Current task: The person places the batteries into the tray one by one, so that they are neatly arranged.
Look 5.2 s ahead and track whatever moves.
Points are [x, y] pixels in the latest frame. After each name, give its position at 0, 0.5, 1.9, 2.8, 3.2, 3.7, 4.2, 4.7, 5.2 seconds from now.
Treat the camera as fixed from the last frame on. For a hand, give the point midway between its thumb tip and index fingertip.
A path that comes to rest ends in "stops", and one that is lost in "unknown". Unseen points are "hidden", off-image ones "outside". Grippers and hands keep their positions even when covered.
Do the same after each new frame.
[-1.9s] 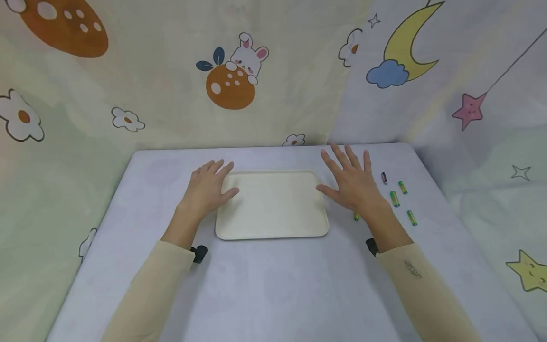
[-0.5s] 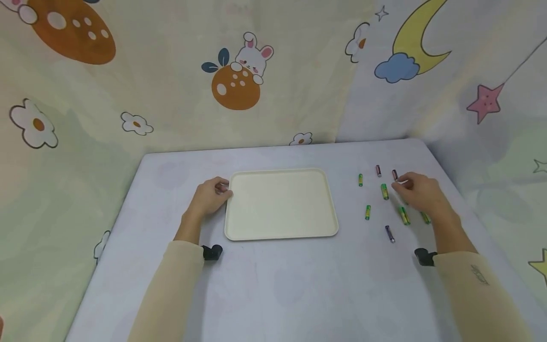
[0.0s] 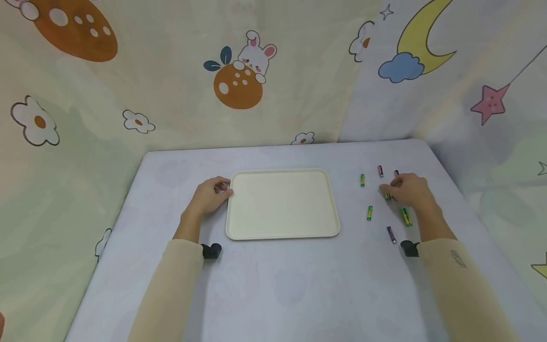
large green and yellow battery: [386, 193] [383, 192] [283, 201] [237, 216] [231, 217] stops
right hand: [391, 189] [387, 190] [281, 199] [236, 215] [248, 210] [310, 199] [367, 195] [416, 206] [419, 215]

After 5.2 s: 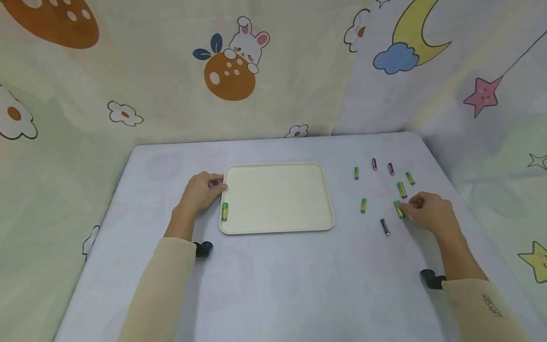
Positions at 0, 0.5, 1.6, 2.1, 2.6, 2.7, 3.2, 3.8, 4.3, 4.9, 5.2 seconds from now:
large green and yellow battery: [399, 209] [396, 209] [318, 193] [274, 207] [251, 211] [246, 211] [237, 210] [230, 212] stops
right hand: [412, 207] [400, 209] [320, 190] [275, 204] [252, 208] [246, 209] [236, 208] [240, 208] [280, 194] [340, 191] [365, 190]

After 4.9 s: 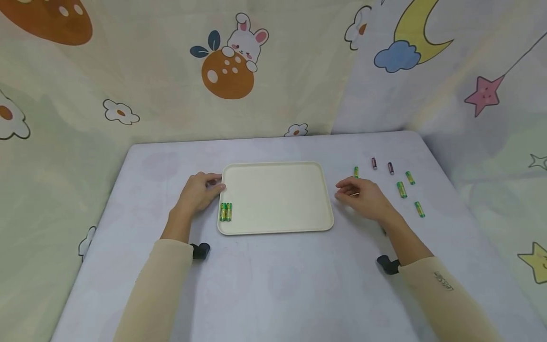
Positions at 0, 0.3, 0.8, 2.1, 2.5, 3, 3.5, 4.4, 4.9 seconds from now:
large green and yellow battery: [402, 189] hidden hidden [397, 189] [371, 181] [315, 191] [272, 197] [239, 210] [233, 212]
right hand: [339, 192] [365, 190] [393, 182] [400, 186] [372, 178] [316, 187] [272, 195] [238, 209] [238, 208]

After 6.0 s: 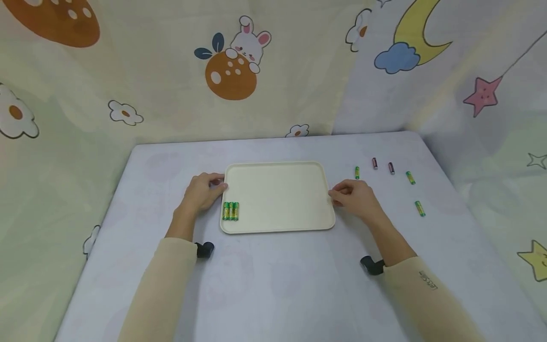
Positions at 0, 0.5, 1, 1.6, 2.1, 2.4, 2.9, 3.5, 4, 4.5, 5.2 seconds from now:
small green and yellow battery: [364, 204] [364, 204] [364, 204] [363, 205] [356, 203] [339, 199] [306, 195] [271, 201] [255, 206] [246, 210] [241, 210]
right hand: [335, 193] [380, 192] [382, 195] [367, 200] [359, 200] [343, 194] [308, 190] [271, 198] [255, 203] [246, 206] [254, 205]

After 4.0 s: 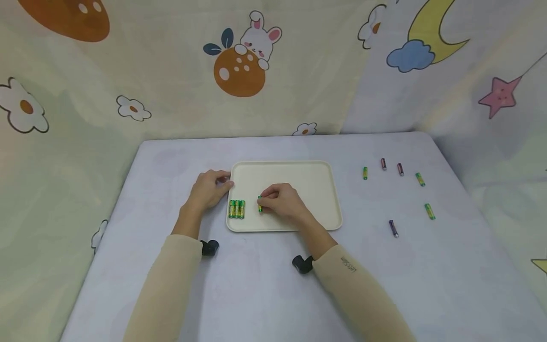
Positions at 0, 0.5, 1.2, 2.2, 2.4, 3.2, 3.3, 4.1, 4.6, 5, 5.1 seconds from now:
small green and yellow battery: [261, 204] [252, 208] [247, 208] stops
small green and yellow battery: [365, 173] [365, 173] [365, 173] [365, 173] [365, 173] [365, 174] [365, 174] [361, 173] [346, 173] [321, 175] [313, 176]
right hand: [261, 201] [252, 205] [260, 204] [334, 176] [345, 174] [371, 168] [372, 168] [366, 172] [349, 172] [324, 174] [315, 176]

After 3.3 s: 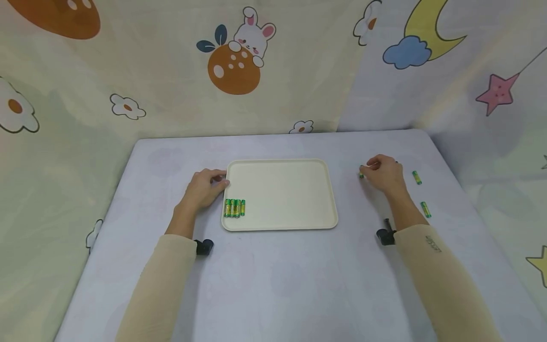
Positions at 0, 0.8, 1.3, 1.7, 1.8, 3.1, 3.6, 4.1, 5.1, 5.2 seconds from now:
small green and yellow battery: [362, 172] [357, 171] [342, 171] [317, 174] [308, 174] [252, 204] [248, 207] stops
right hand: [368, 166] [362, 170] [345, 170] [320, 172] [311, 174] [252, 204] [250, 205] [256, 205] [323, 196] [328, 195]

